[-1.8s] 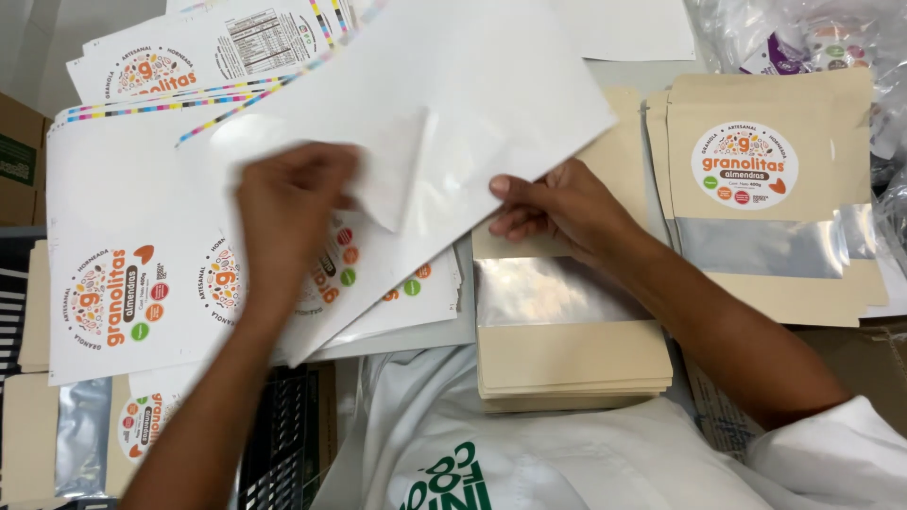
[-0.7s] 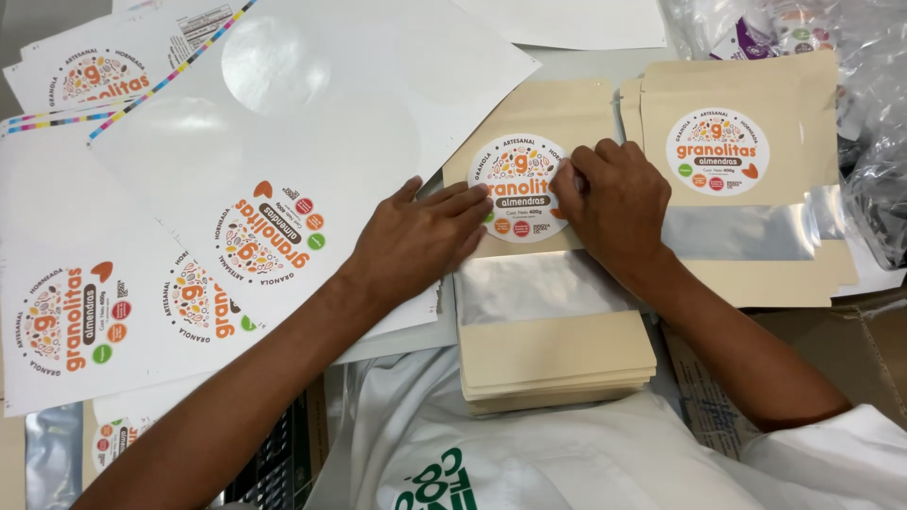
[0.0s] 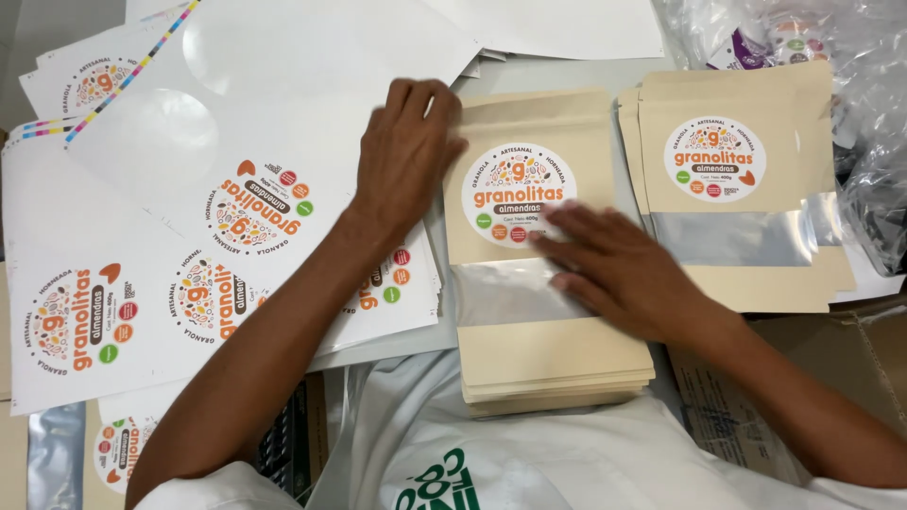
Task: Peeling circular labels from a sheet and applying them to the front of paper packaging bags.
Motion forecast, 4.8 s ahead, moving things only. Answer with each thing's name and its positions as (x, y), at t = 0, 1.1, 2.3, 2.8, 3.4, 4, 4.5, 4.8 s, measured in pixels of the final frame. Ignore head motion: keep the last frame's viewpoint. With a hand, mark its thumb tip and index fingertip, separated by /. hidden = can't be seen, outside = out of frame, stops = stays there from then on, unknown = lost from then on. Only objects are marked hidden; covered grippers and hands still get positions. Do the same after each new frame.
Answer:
white label backing sheet: (269, 120) (478, 75) (541, 31) (530, 8) (547, 22) stops
round granolitas label: (519, 195) (700, 158) (700, 158) (700, 158) (700, 158) (700, 158) (700, 158) hidden
round granolitas label: (261, 208) (379, 188) (446, 39) outside (529, 183) (515, 188) (520, 187) (655, 144)
kraft paper pouch: (546, 238) (729, 190) (729, 190) (729, 190) (729, 190) (729, 190) (729, 190) hidden
kraft paper pouch: hidden (534, 245) (534, 245) (534, 245) (534, 245) (534, 245) (534, 239) (668, 184)
left hand: (464, 146)/(451, 112) (519, 161)/(518, 149) (447, 78)/(453, 77) outside/(287, 11) (490, 227)/(497, 194) (467, 190)/(466, 170) (456, 117)/(453, 112) (442, 279)/(428, 185)
right hand: (559, 278)/(542, 221) (536, 127)/(471, 174) (523, 98)/(516, 99) outside (568, 146)/(582, 164) (538, 152)/(556, 148) (588, 243)/(611, 189) (737, 164)/(760, 150)

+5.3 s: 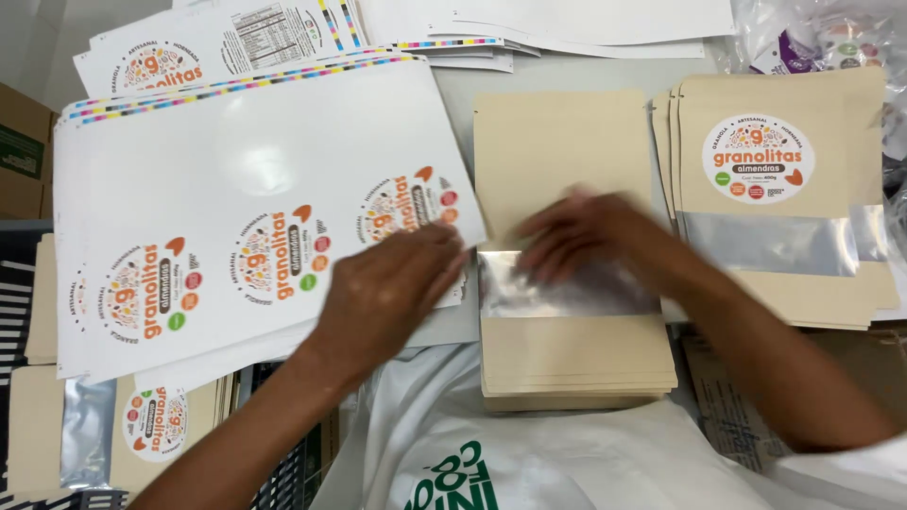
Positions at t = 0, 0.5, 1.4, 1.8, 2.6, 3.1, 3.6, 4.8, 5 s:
white label backing sheet: (269, 213) (244, 213) (279, 212) (279, 212) (279, 212) (268, 204) (402, 159) (312, 109) (312, 109)
round granolitas label: (407, 210) (386, 205) (571, 178) (560, 182) (615, 176) (739, 163) stops
round granolitas label: (281, 255) (264, 255) (299, 251) (299, 251) (299, 251) (290, 249) (418, 180) (535, 178) (558, 185)
round granolitas label: (152, 289) (137, 289) (174, 304) (174, 304) (174, 304) (169, 302) (296, 257) (283, 182) (283, 182)
kraft paper pouch: (570, 238) (570, 238) (570, 238) (570, 238) (620, 215) (759, 203) stops
left hand: (461, 262)/(458, 251) (392, 225)/(398, 221) (516, 212)/(526, 175) (508, 203)/(512, 179) (502, 171)/(498, 108) (458, 217)/(440, 234) (495, 188)/(481, 160) (493, 234)/(493, 185) (514, 227)/(523, 190)
right hand: (572, 204)/(539, 231) (443, 235)/(431, 239) (624, 155)/(632, 179) (604, 165)/(630, 184) (701, 190)/(715, 184) (733, 162)/(738, 148) (516, 165)/(484, 188) (591, 150)/(605, 189) (612, 163)/(626, 190)

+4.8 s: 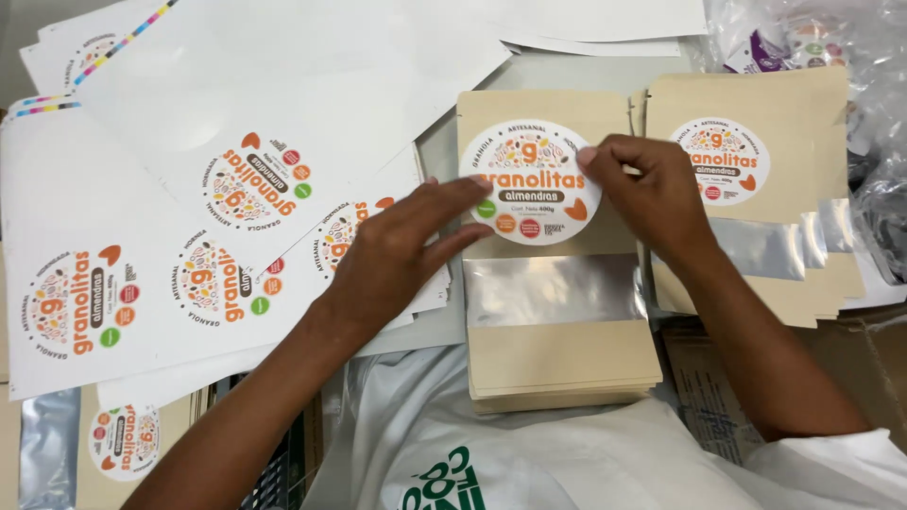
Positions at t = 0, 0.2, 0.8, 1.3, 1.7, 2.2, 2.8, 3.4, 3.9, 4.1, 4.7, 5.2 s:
white label backing sheet: (291, 113) (291, 113) (291, 113) (291, 113) (293, 97) (282, 97) (496, 102) (538, 51) (549, 7) (570, 23) stops
round granolitas label: (530, 181) (552, 187) (544, 192) (566, 186) (727, 135) (731, 151) stops
round granolitas label: (258, 181) (258, 181) (258, 181) (258, 181) (255, 189) (267, 178) (407, 156) (441, 72) (429, 9) (522, 159) (541, 197) (544, 194)
kraft paper pouch: (553, 244) (553, 244) (553, 244) (571, 241) (738, 185) (751, 198) stops
left hand: (485, 237)/(485, 188) (505, 229)/(514, 192) (487, 161)/(478, 109) (494, 122)/(489, 114) (406, 163)/(359, 122) (414, 102)/(394, 105) (485, 179)/(460, 150) (439, 94)/(442, 100) (368, 53)/(355, 19) (472, 200)/(471, 148) (499, 243)/(513, 211) (484, 159)/(479, 119)
right hand: (580, 151)/(595, 190) (600, 163)/(614, 191) (561, 177)/(567, 155) (629, 227)/(663, 181) (794, 152)/(828, 128) (600, 146)/(595, 133) (532, 127)/(490, 161) (524, 99)/(518, 101) outside/(569, 42) (584, 119)/(577, 162) (577, 176)/(601, 197) (536, 284)/(505, 236)

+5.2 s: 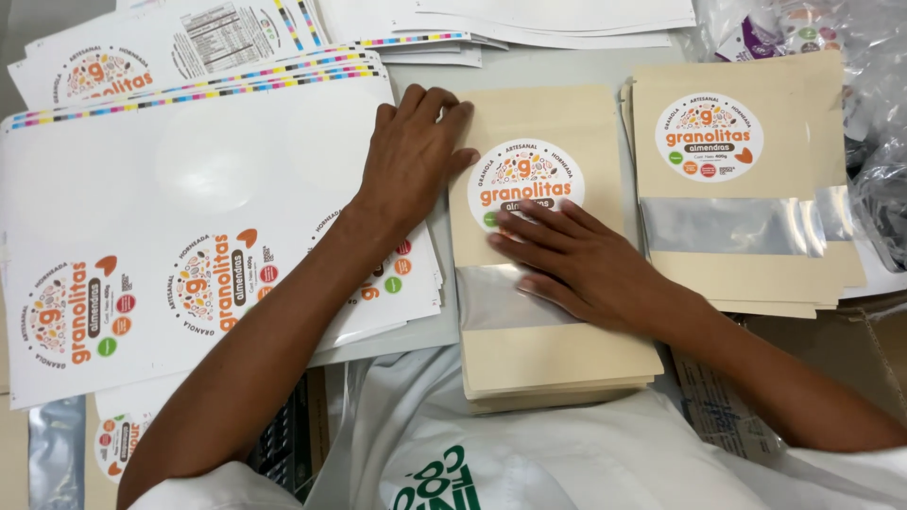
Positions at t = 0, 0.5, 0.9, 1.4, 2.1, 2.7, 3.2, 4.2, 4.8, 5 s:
white label backing sheet: (213, 227) (213, 227) (207, 228) (221, 233) (220, 234) (220, 234) (220, 234) (264, 192) (297, 151) (296, 146)
round granolitas label: (526, 188) (588, 162) (691, 149) (691, 149) (691, 149) (691, 149) (691, 149) hidden hidden hidden
round granolitas label: (376, 266) (376, 266) (352, 236) (360, 228) (401, 137) (530, 187) (528, 186) (711, 138) stops
round granolitas label: (222, 282) (222, 282) (215, 282) (233, 283) (257, 279) (257, 279) (257, 279) (275, 239) (321, 166) (313, 161)
round granolitas label: (79, 310) (79, 310) (79, 315) (107, 322) (119, 340) (119, 340) (119, 340) (156, 316) (231, 280) (226, 278)
kraft paper pouch: (546, 238) (604, 207) (716, 191) (716, 191) (716, 191) (716, 191) (716, 191) hidden hidden hidden
kraft paper pouch: hidden (542, 237) (542, 237) (542, 237) (542, 237) (542, 237) (546, 236) (728, 180) stops
left hand: (469, 155)/(462, 115) (459, 205)/(444, 148) (399, 286)/(402, 281) (399, 253)/(400, 241) (343, 176)/(327, 136) (487, 222)/(492, 197) (465, 151)/(451, 109) (466, 83)/(424, 96) (370, 159)/(370, 165) (359, 162)/(364, 163)
right hand: (524, 279)/(491, 232) (671, 181)/(687, 176) (733, 144)/(745, 126) (414, 242)/(397, 237) (540, 159)/(500, 194) (573, 165)/(596, 191) (512, 264)/(483, 216) (573, 197)/(560, 178) (390, 148)/(385, 158) (371, 157)/(368, 157)

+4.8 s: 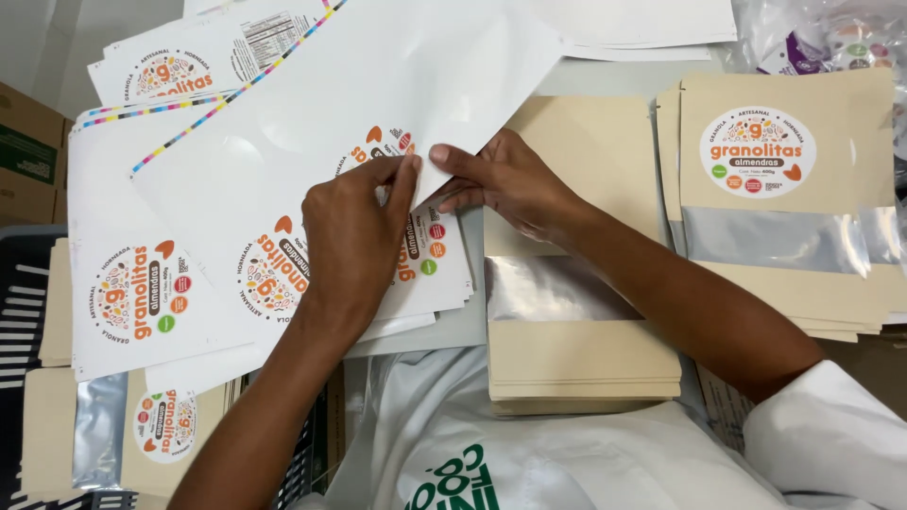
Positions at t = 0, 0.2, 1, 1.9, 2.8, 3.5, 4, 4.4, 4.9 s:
white label backing sheet: (347, 149) (347, 144) (342, 126) (314, 136) (314, 136) (307, 125) (469, 98) (494, 84) (562, 33)
round granolitas label: (376, 163) (371, 158) (283, 136) (562, 183) (563, 188) (757, 141) stops
round granolitas label: (276, 269) (273, 267) (268, 245) (284, 231) (284, 231) (278, 225) (379, 180) (397, 152) (462, 82)
kraft paper pouch: (581, 241) (581, 241) (581, 241) (581, 241) (578, 239) (770, 185) (781, 184) stops
left hand: (417, 159)/(414, 165) (407, 162)/(410, 163) (242, 130)/(249, 132) (518, 219)/(528, 195) (512, 148)/(506, 101) (441, 150)/(415, 123) (517, 154)/(517, 122) (454, 186)/(441, 166) (499, 125)/(496, 123)
right hand: (434, 150)/(427, 160) (416, 157)/(412, 157) (429, 131)/(437, 151) (608, 159)/(621, 182) (602, 277)/(579, 222) (829, 148)/(881, 116) (557, 125)/(495, 200) (476, 172)/(470, 175) (524, 124)/(517, 115)

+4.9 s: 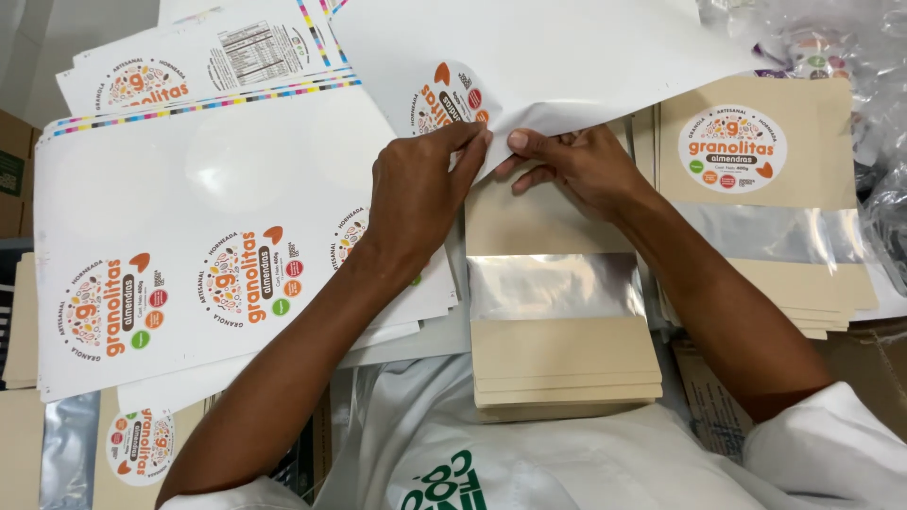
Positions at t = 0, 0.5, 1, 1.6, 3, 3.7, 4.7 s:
white label backing sheet: (546, 57) (548, 53) (564, 46) stops
white label backing sheet: (234, 227) (234, 227) (234, 227) (234, 227) (249, 237) (265, 231) (260, 232)
round granolitas label: (451, 102) (428, 59) (484, 98) (545, 185) (734, 160) stops
round granolitas label: (354, 244) (354, 244) (354, 244) (354, 244) (381, 258) (402, 247) (554, 203)
kraft paper pouch: (557, 244) (557, 244) (557, 244) (557, 244) (747, 201) (751, 208) (751, 208)
left hand: (486, 141)/(483, 138) (383, 49)/(395, 49) (433, 137)/(426, 101) (505, 220)/(517, 203) (430, 335)/(431, 284) (425, 274)/(428, 266) (506, 235)/(511, 203)
right hand: (509, 139)/(503, 130) (556, 96)/(554, 111) (571, 38)/(544, 116) (586, 163)/(601, 180) (826, 218)/(814, 182) (442, 268)/(443, 278) (588, 184)/(605, 210)

